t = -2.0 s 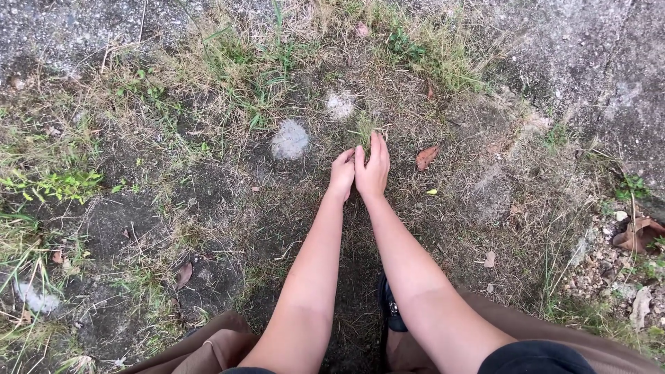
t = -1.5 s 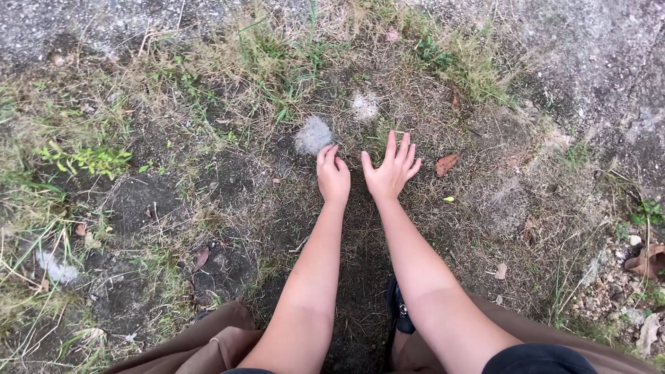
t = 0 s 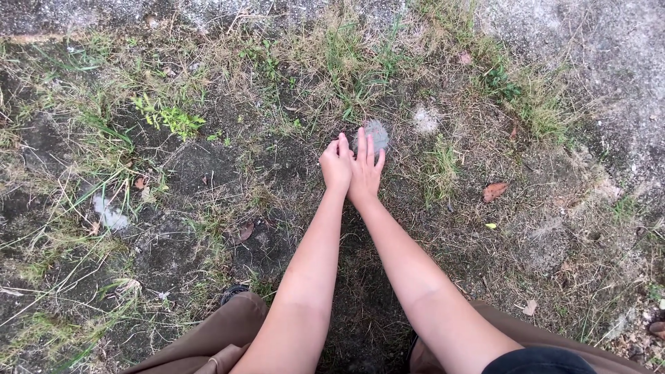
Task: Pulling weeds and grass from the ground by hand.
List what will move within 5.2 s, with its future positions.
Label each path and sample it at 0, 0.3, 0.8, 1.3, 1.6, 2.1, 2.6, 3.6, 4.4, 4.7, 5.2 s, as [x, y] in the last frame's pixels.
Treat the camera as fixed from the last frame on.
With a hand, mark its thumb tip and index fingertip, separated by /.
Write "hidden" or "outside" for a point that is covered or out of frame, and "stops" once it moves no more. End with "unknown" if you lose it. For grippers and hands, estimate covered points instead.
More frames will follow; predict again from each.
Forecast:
tuft of long green grass blades: [350, 101] [350, 101] [350, 101] [350, 101] [350, 101] [355, 126] [356, 131] [342, 150] [370, 108] [370, 108] [367, 128]
left hand: [343, 137]/[348, 145] [335, 141]/[339, 149] [328, 155]/[330, 136] [319, 151]/[312, 123] [324, 157]/[312, 129] [320, 155]/[314, 132] [318, 153]/[313, 131] stops
right hand: [343, 163]/[344, 136] [337, 164]/[340, 133] [336, 159]/[337, 136] [325, 151]/[318, 129] [329, 137]/[329, 111] [333, 129]/[341, 117] [337, 134]/[343, 124] [342, 126]/[342, 134] [346, 136]/[334, 112] [342, 130]/[334, 111] [341, 127]/[347, 123]

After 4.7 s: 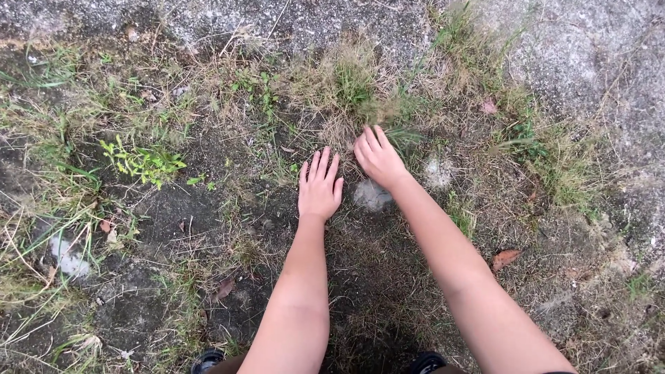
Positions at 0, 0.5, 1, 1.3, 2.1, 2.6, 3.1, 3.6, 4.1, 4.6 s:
tuft of long green grass blades: [397, 138] [389, 159] [377, 161] [367, 160] [363, 191] [363, 190] [359, 201] [382, 210] [422, 209] [471, 223]
left hand: [341, 179]/[336, 154] [341, 178]/[336, 152] [344, 179]/[336, 153] [348, 186]/[337, 158] [341, 172]/[346, 168] [342, 174]/[360, 171] [345, 171]/[362, 182] [364, 184]/[382, 188] [379, 193]/[385, 190] [360, 212]/[347, 187]
right hand: [363, 159]/[356, 138] [360, 154]/[367, 151] [356, 156]/[359, 158] [355, 155]/[359, 157] [367, 177]/[359, 173] [370, 182]/[373, 175] [364, 201]/[359, 192] [379, 209]/[381, 203] [414, 200]/[412, 203] [451, 217]/[462, 219]

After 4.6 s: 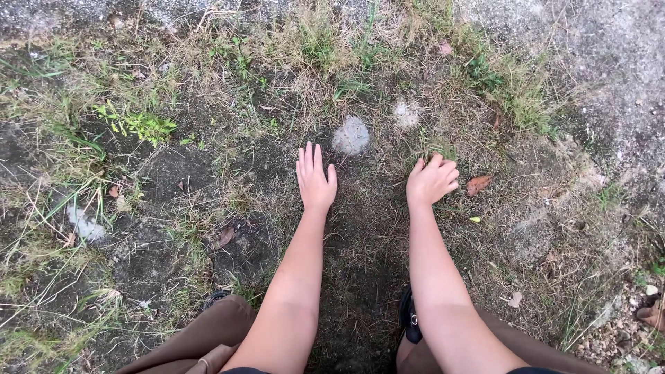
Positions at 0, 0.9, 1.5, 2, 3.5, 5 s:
tuft of long green grass blades: [436, 161] [412, 169] stops
small clump of dry grass: hidden [315, 101] [315, 101] [324, 115] [319, 128] [347, 101]
left hand: [331, 165]/[315, 144] [312, 152]/[301, 125] [308, 152]/[297, 126] stops
right hand: [421, 160]/[431, 160] [318, 149]/[310, 128] [313, 135]/[307, 106] [320, 133]/[322, 122] [311, 131]/[315, 138] [340, 116]/[334, 95]

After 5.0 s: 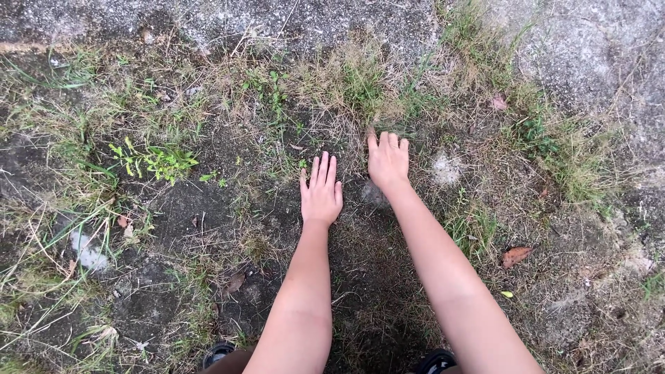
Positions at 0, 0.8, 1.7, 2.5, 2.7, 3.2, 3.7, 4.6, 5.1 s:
small clump of dry grass: [386, 138] [378, 150] [355, 169] [375, 147] [372, 161] [380, 196] [405, 187] [364, 196] [382, 186]
left hand: [338, 182]/[333, 156] [337, 180]/[331, 154] [347, 192]/[341, 166] [345, 192]/[338, 166] [345, 192]/[337, 165] [352, 208]/[347, 180] [346, 213]/[343, 191] [344, 213]/[339, 196] [358, 199]/[354, 185]
right hand: [377, 152]/[373, 130] [361, 151]/[367, 153] [347, 180]/[351, 175] [372, 152]/[375, 150] [363, 163]/[369, 167] [361, 206]/[367, 207] [398, 190]/[403, 190] [351, 204]/[358, 204] [374, 188]/[374, 189]

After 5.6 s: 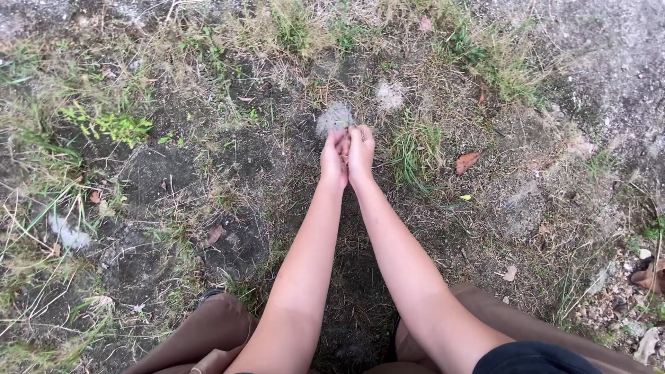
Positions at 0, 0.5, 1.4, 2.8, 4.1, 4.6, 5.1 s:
small clump of dry grass: [347, 139] [430, 142] hidden hidden hidden hidden hidden
left hand: [328, 133]/[347, 129] [387, 137]/[394, 133] [312, 147]/[315, 144] [247, 203]/[242, 201] [234, 221]/[218, 205] [243, 211]/[216, 198] [244, 204]/[216, 186]
right hand: [353, 126]/[350, 131] [426, 124]/[432, 132] [385, 133]/[398, 134] [251, 196]/[245, 187] [234, 202]/[242, 199] [237, 205]/[249, 201] [224, 191]/[204, 174]

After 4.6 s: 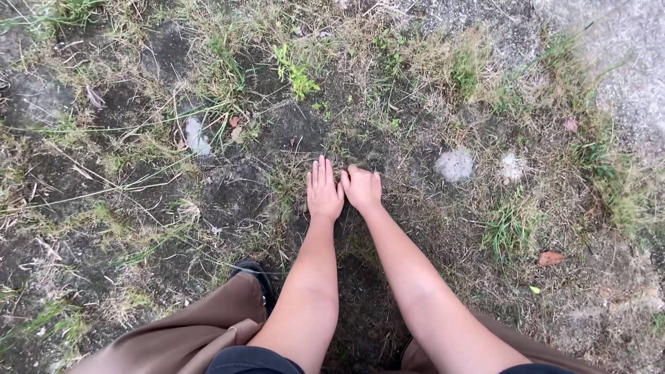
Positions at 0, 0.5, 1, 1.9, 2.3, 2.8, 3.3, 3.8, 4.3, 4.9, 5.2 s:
small bunch of short weeds: [351, 162] [351, 162] [352, 117] [343, 128] [353, 147] [375, 137] [362, 119] [365, 111] [367, 114] [356, 131] [357, 134]
left hand: [340, 181]/[325, 158] [343, 176]/[331, 149] [345, 171]/[329, 147] [346, 172]/[329, 144] [340, 173]/[329, 143] [348, 169]/[347, 142] [352, 166]/[342, 135] [350, 167]/[341, 134] [350, 165]/[341, 133] [347, 168]/[339, 136] [345, 163]/[338, 135]
right hand: [342, 173]/[350, 176] [340, 156]/[334, 133] [346, 135]/[350, 124] [338, 136]/[343, 143] [344, 155]/[349, 161] [361, 154]/[366, 153] [357, 136]/[354, 128] [357, 129]/[367, 114] [359, 126]/[364, 128] [350, 143]/[354, 146] [345, 144]/[349, 151]

